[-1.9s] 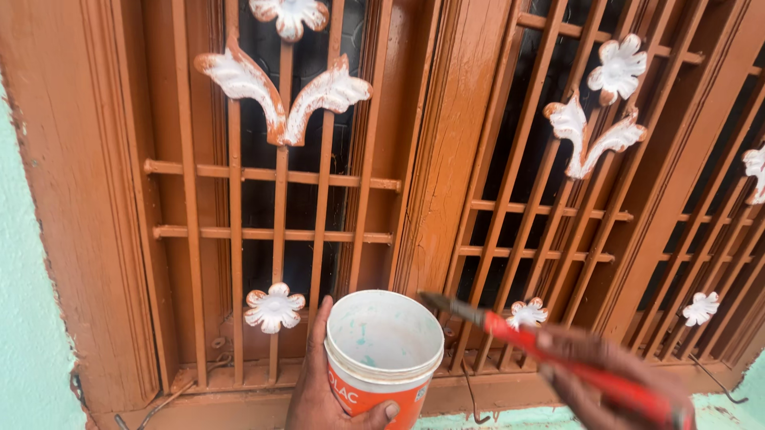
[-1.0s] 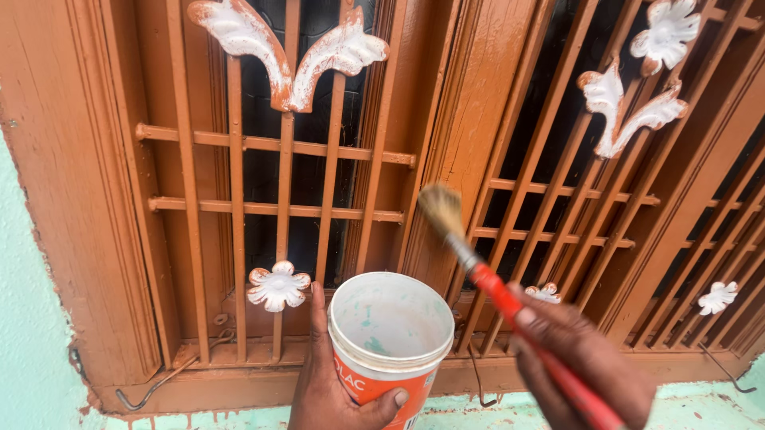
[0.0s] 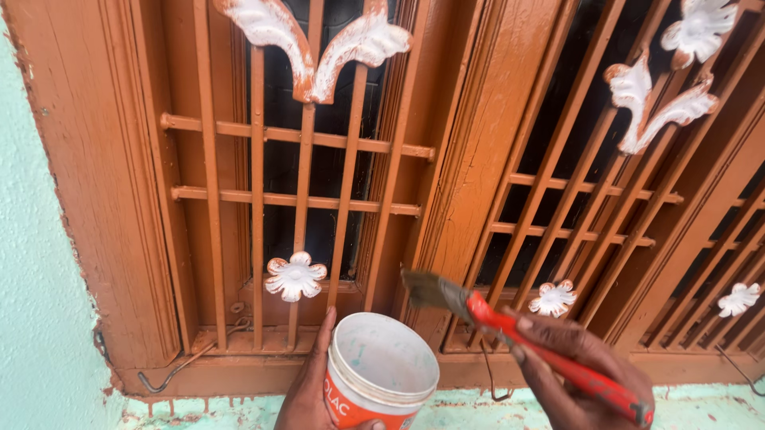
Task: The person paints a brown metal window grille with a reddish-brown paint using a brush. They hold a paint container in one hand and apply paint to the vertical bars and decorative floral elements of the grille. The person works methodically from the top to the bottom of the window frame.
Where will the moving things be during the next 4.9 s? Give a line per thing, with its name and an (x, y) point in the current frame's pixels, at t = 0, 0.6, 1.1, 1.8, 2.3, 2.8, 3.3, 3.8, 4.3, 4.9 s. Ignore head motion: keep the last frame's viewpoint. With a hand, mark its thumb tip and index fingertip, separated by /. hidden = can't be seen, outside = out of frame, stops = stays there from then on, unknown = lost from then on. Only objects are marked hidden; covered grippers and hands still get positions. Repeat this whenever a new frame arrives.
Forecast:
white and orange paint container: (380, 376) (372, 377) (361, 383) (343, 393) (335, 394) (330, 392) (330, 388) (330, 392) (329, 389) (318, 386)
red-handled paintbrush: (508, 330) (499, 267) (415, 309) (396, 238) (385, 280) (364, 319) (366, 337) (349, 359) (334, 281) (326, 342)
left hand: (382, 412)/(325, 309) (382, 417)/(327, 318) (366, 423)/(317, 323) outside/(301, 329) outside/(295, 330) outside/(288, 330) outside/(288, 328) outside/(292, 330) outside/(290, 334) (344, 426)/(287, 336)
right hand: (530, 346)/(528, 329) (518, 323)/(530, 301) (418, 343)/(426, 330) (396, 245)/(418, 228) (390, 295)/(410, 286) (360, 335)/(377, 318) (362, 358)/(376, 341) (347, 380)/(357, 361) (332, 306)/(342, 279) (313, 380)/(318, 344)

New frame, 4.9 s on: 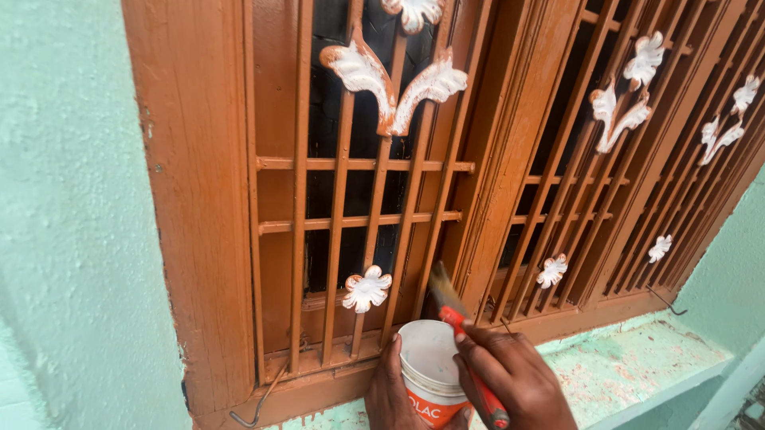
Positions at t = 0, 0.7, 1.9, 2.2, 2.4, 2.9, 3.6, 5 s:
white and orange paint container: (433, 375) (440, 374) (442, 374) (449, 379) (474, 388) (482, 389) (443, 374) (444, 380)
red-handled paintbrush: (461, 333) (495, 319) (490, 351) (541, 367) (577, 386) (580, 362) (626, 312) (550, 333)
left hand: (465, 401)/(391, 341) (436, 380)/(389, 341) (450, 395)/(391, 344) (450, 396)/(395, 344) (498, 425)/(436, 343) (486, 404)/(437, 342) (395, 352)/(417, 338) (394, 345)/(430, 334)
right hand: (457, 366)/(459, 335) (499, 333)/(503, 314) (504, 368)/(503, 350) (566, 379)/(563, 370) (594, 392)/(592, 380) (587, 379)/(575, 362) (638, 316)/(630, 310) (562, 367)/(572, 360)

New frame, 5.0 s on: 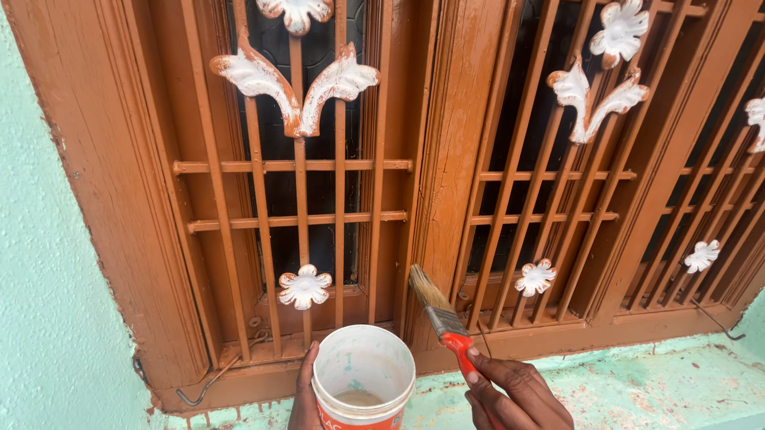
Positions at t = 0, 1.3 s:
red-handled paintbrush: (458, 344) (557, 263)
right hand: (468, 382)/(472, 376) (565, 286)/(571, 270)

